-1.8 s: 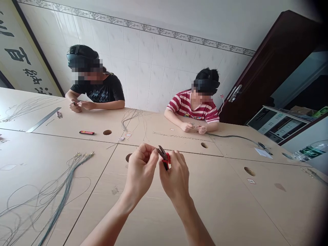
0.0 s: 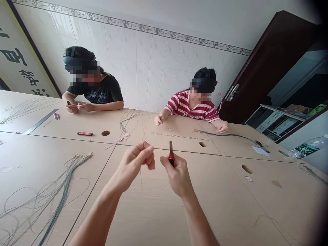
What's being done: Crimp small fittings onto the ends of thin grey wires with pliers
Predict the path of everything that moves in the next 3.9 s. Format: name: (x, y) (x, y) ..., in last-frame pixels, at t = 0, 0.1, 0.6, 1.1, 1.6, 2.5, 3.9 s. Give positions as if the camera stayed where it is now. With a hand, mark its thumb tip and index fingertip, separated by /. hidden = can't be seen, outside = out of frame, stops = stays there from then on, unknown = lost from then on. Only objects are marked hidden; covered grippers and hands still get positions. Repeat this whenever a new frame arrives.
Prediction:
red and black pliers: (171, 155) (170, 156) (163, 159) (161, 161) (162, 161) (163, 159) (157, 162)
thin grey wire: (141, 174) (145, 183) (154, 152) (151, 157) (152, 159) (158, 157) (151, 166)
left hand: (154, 147)/(151, 160) (148, 143)/(147, 154) (137, 136)/(135, 143) (144, 137)/(141, 148) (143, 138)/(138, 150) (155, 157)/(152, 169) (151, 166)/(135, 173)
right hand: (161, 156)/(171, 168) (161, 157)/(170, 168) (154, 161)/(165, 171) (153, 163)/(163, 172) (154, 163)/(165, 171) (158, 164)/(167, 169) (154, 168)/(163, 171)

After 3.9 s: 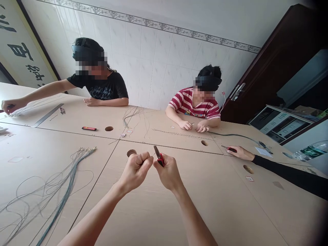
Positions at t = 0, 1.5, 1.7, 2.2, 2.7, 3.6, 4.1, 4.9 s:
red and black pliers: (159, 157) (161, 166) (160, 166) (167, 167) (171, 165) stops
thin grey wire: (153, 161) (149, 164) (148, 165) (151, 163) (154, 162) (161, 161) (159, 165) (159, 166)
left hand: (153, 161)/(138, 167) (145, 165)/(132, 173) (144, 166)/(131, 172) (146, 161)/(137, 175) (151, 160)/(148, 171) (159, 161)/(161, 164) (158, 158)/(159, 163) (157, 162)/(160, 164)
right hand: (156, 164)/(164, 166) (152, 159)/(152, 171) (151, 163)/(154, 171) (154, 163)/(156, 173) (156, 161)/(157, 169) (162, 161)/(165, 166) stops

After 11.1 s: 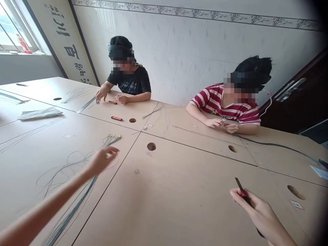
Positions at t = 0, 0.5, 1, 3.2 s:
red and black pliers: (245, 197) (233, 215) (226, 214) hidden
left hand: (119, 154)/(119, 155) (107, 137)/(105, 137) (109, 132)/(108, 134) (108, 129)/(108, 132)
right hand: (231, 193)/(235, 200) (222, 209)/(223, 219) (215, 206)/(217, 215) unknown

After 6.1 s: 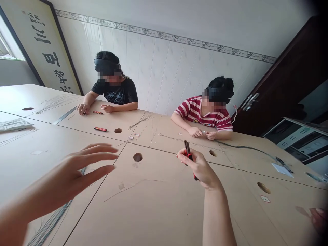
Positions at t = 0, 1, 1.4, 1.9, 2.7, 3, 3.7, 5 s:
red and black pliers: (190, 156) (183, 154) (188, 153) (191, 154) (190, 153) (193, 155) (191, 156) (192, 159)
thin grey wire: (142, 180) (170, 151) (172, 149) (176, 151) (175, 153) (176, 153) (176, 155) (177, 157)
left hand: (108, 169)/(113, 157) (170, 145)/(170, 150) (169, 145)/(169, 151) (174, 147)/(173, 152) (174, 148)/(174, 156) (172, 150)/(175, 154) (172, 152)/(179, 157) (172, 156)/(178, 160)
right hand: (177, 154)/(179, 159) (172, 151)/(173, 159) (177, 149)/(174, 151) (178, 149)/(179, 154) (178, 150)/(178, 154) (181, 151)/(183, 158) (179, 153)/(182, 162) (179, 155)/(183, 164)

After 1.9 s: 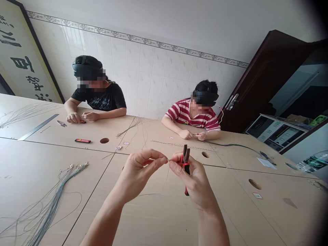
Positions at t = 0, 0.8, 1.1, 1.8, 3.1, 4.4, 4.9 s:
thin grey wire: (168, 163) (168, 165) (169, 166) (169, 168) (170, 171) (167, 167) (169, 168)
left hand: (165, 159)/(166, 164) (166, 160)/(167, 169) (164, 162)/(167, 167) (164, 166)/(172, 170) (165, 170)/(172, 173) (162, 158)/(162, 166) (165, 158)/(165, 166)
right hand: (171, 161)/(172, 166) (170, 162)/(171, 166) (174, 163)/(177, 171) (172, 165)/(176, 175) (172, 168)/(177, 178) (173, 166)/(176, 174) (171, 164)/(173, 174)

